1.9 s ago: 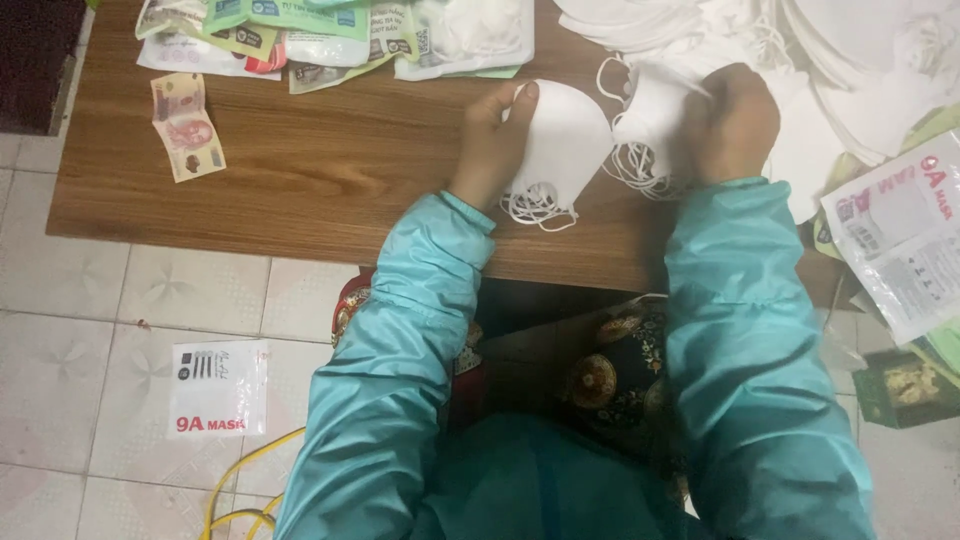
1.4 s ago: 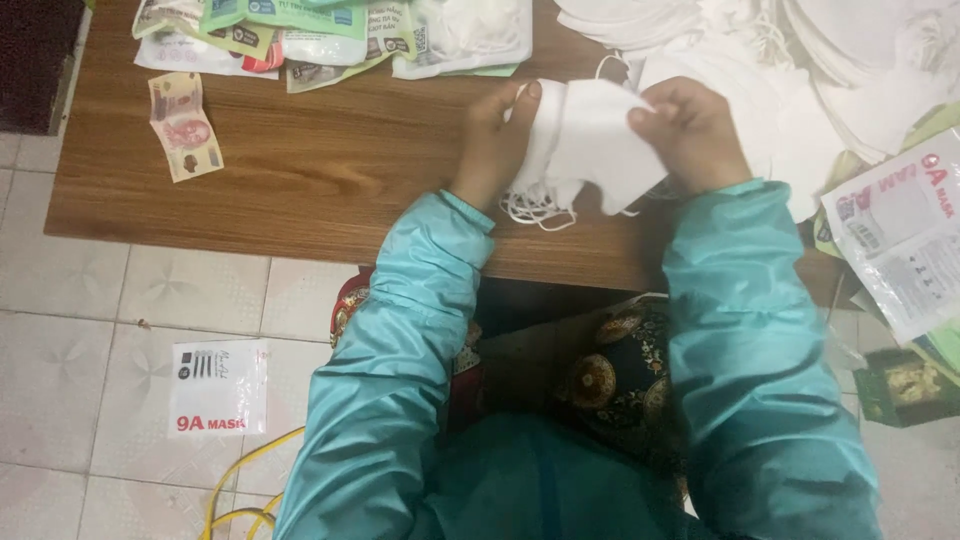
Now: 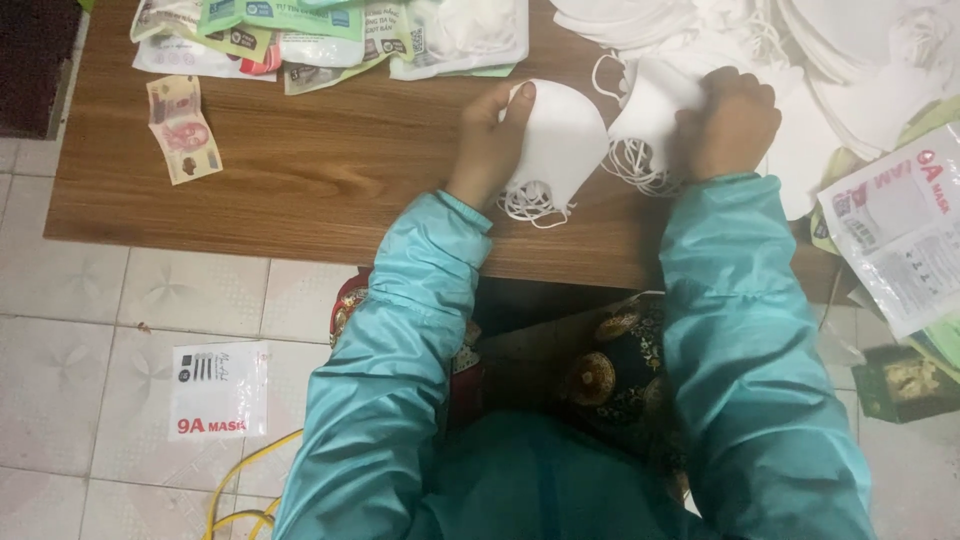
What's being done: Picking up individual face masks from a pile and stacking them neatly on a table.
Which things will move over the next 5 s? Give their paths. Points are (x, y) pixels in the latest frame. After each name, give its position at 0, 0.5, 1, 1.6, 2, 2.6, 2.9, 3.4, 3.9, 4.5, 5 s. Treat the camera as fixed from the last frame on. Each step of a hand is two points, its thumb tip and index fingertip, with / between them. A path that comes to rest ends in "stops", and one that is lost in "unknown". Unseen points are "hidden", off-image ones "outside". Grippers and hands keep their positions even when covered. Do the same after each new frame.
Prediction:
stack of white face masks: (558, 144) (538, 149) (550, 172) (562, 148) (559, 146) (559, 145) (560, 145) (548, 146) (561, 161) stops
white folded face mask: (660, 105) (612, 130) (568, 151) hidden hidden hidden hidden hidden hidden hidden hidden
white folded face mask: hidden hidden hidden (660, 104) (655, 108) (654, 112) (650, 114) (641, 116) (574, 151) hidden hidden
left hand: (528, 87)/(542, 91) (529, 90)/(541, 92) (547, 98)/(561, 103) (531, 90)/(548, 96) (529, 89)/(545, 90) (531, 89)/(545, 91) (530, 90)/(542, 87) (524, 90)/(531, 85) (542, 93)/(553, 110) (537, 96)/(550, 103) (542, 102)/(548, 121)
right hand: (694, 115)/(713, 91) (636, 115)/(637, 108) (586, 135)/(588, 127) (683, 121)/(710, 85) (696, 97)/(701, 95) (669, 126)/(708, 96) (694, 115)/(710, 111) (684, 91)/(688, 95) (600, 120)/(612, 125) (686, 125)/(722, 90) (709, 93)/(714, 94)

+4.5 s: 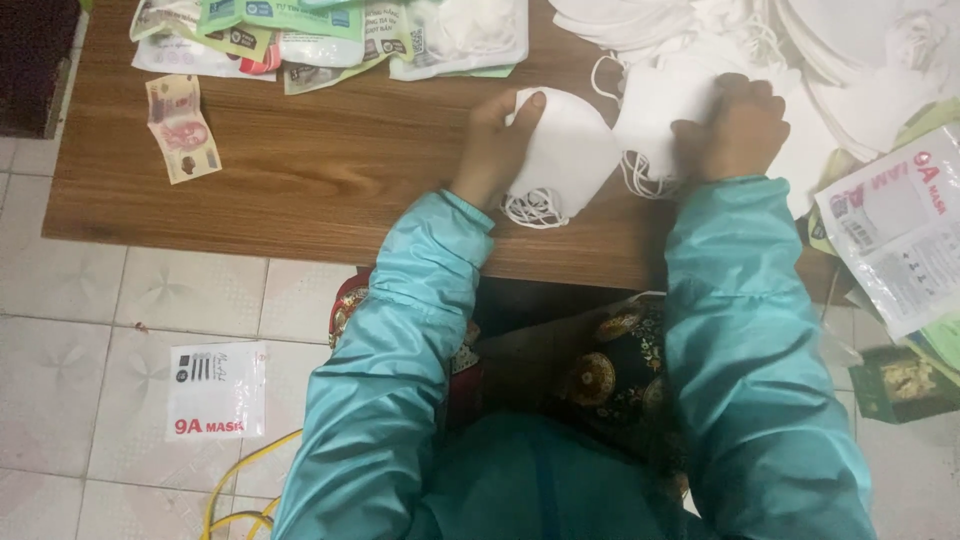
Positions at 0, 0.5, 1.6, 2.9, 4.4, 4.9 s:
left hand: (537, 96)/(551, 103) (542, 102)/(548, 122) (524, 87)/(532, 97) (516, 100)/(536, 79) (540, 98)/(545, 98) (538, 101)/(541, 101)
right hand: (685, 126)/(721, 91) (708, 95)/(713, 95) (606, 102)/(608, 113) (724, 113)/(762, 74) (690, 127)/(738, 98) (700, 122)/(716, 104)

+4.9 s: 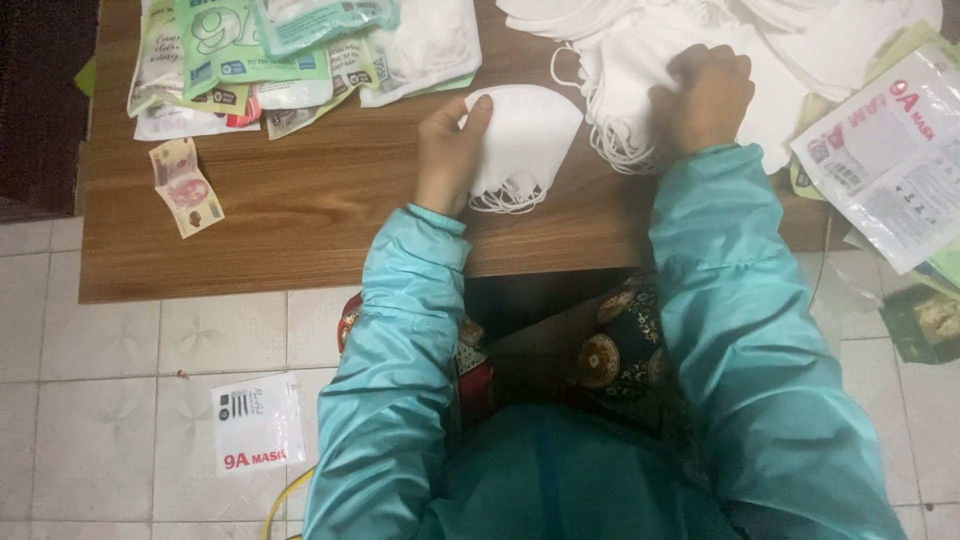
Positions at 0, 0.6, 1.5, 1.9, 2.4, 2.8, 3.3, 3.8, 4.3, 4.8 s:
stack of white face masks: (523, 141) (509, 148) (527, 144) (528, 144) (526, 145) (526, 144) (520, 144) (523, 162) (530, 149) (525, 149)
white folded face mask: (636, 75) (564, 109) hidden hidden hidden hidden hidden hidden hidden hidden
white folded face mask: hidden hidden hidden (627, 79) (627, 77) (630, 71) (606, 73) (534, 139) hidden hidden
right hand: (660, 90)/(673, 70) (594, 102)/(601, 83) (604, 87)/(597, 92) (641, 103)/(670, 62) (656, 96)/(667, 76) (651, 68)/(677, 61) (628, 66)/(639, 57) (543, 134)/(551, 130) (621, 101)/(650, 59) (641, 78)/(649, 79)

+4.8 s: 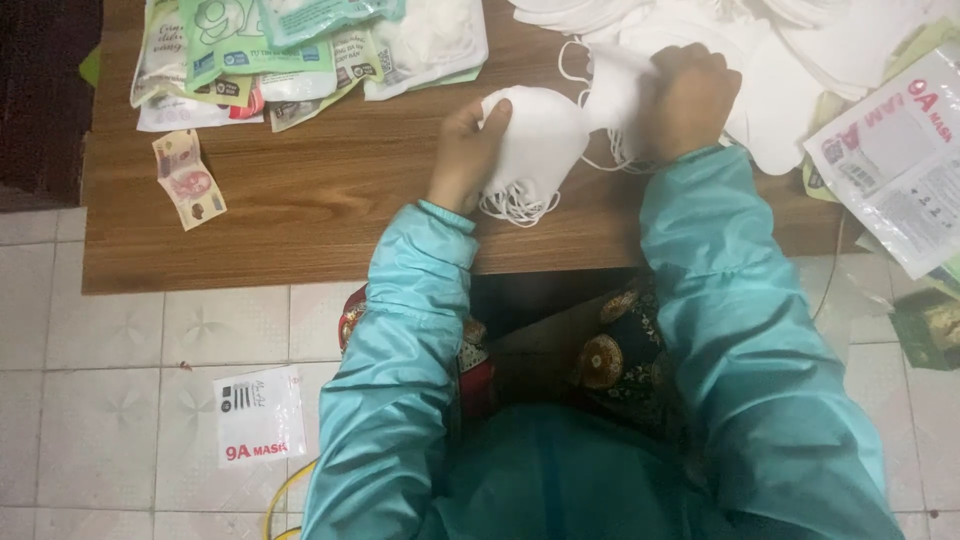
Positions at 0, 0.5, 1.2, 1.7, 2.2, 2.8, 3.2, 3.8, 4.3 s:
white folded face mask: (618, 87) (595, 100) hidden hidden hidden hidden hidden hidden hidden
white folded face mask: hidden hidden (613, 94) (622, 91) (601, 110) (542, 140) hidden hidden hidden
left hand: (505, 103)/(515, 101) (495, 95)/(506, 89) (500, 109)/(477, 58) (499, 113)/(514, 100) (495, 92)/(499, 88) (508, 99)/(517, 98) (502, 111)/(505, 84) (501, 112)/(513, 97) (502, 113)/(514, 99)
right hand: (654, 75)/(663, 76) (621, 79)/(620, 80) (628, 85)/(634, 69) (647, 103)/(661, 72) (618, 103)/(636, 77) (569, 118)/(577, 85) (663, 95)/(704, 47) (682, 88)/(706, 56) (680, 91)/(711, 64)

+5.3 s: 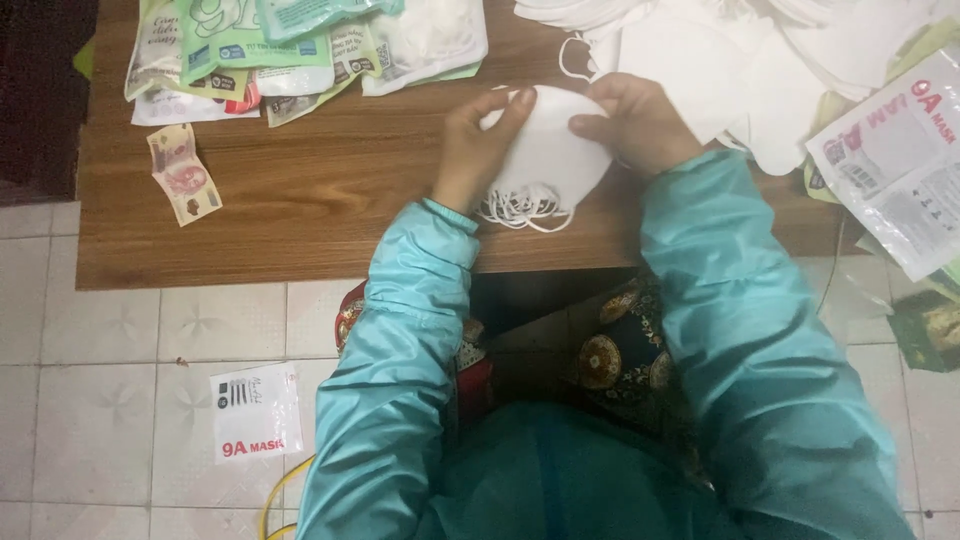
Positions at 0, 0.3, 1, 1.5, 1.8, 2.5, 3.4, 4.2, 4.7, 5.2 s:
stack of white face masks: (535, 162) (535, 148) (534, 149) (532, 148) (527, 147) (534, 159) (532, 139) (379, 131) (371, 158) (480, 128)
white folded face mask: hidden hidden (648, 75) (648, 81) (643, 84) (557, 131) hidden hidden hidden hidden
white folded face mask: hidden hidden hidden hidden hidden hidden (660, 83) (426, 8) (345, 136) (483, 110)
left hand: (529, 95)/(531, 101) (506, 95)/(510, 91) (506, 96)/(509, 89) (505, 97)/(508, 92) (496, 97)/(495, 90) (514, 93)/(534, 97) (494, 87)/(511, 85) (306, 98)/(328, 116) (269, 103)/(307, 103) (463, 67)/(463, 60)
right hand: (571, 120)/(578, 110) (601, 95)/(596, 87) (661, 95)/(700, 65) (666, 94)/(696, 62) (679, 76)/(695, 63) (578, 111)/(579, 110) (690, 90)/(707, 64) (431, 42)/outside (343, 96)/(342, 80) (491, 79)/(495, 46)

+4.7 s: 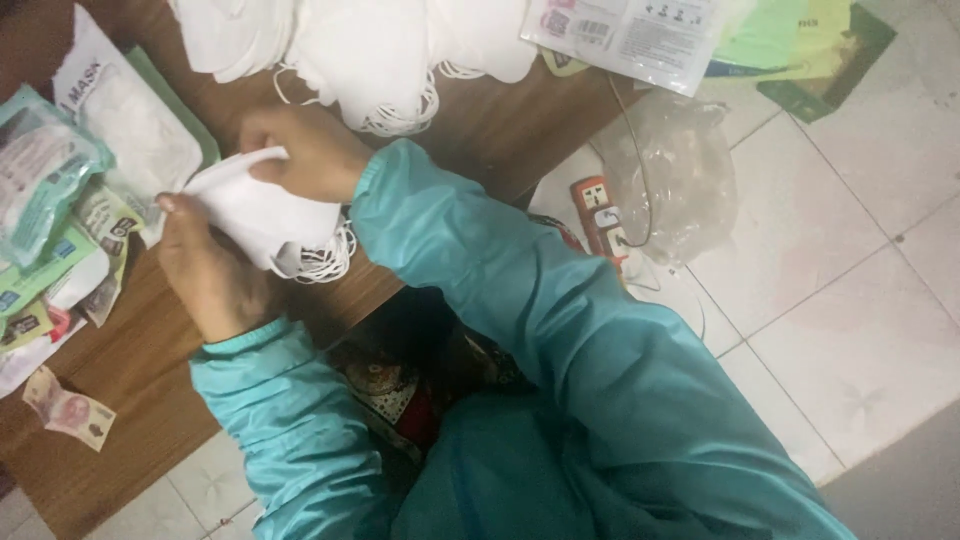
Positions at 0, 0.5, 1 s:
stack of white face masks: (285, 228) (396, 179) (448, 182)
white folded face mask: (262, 206) (400, 160) hidden
left hand: (166, 195)/(211, 186) (371, 125)/(370, 118) (412, 128)/(417, 123)
right hand: (253, 170)/(248, 155) (398, 134)/(396, 103) (860, 341)/(869, 338)

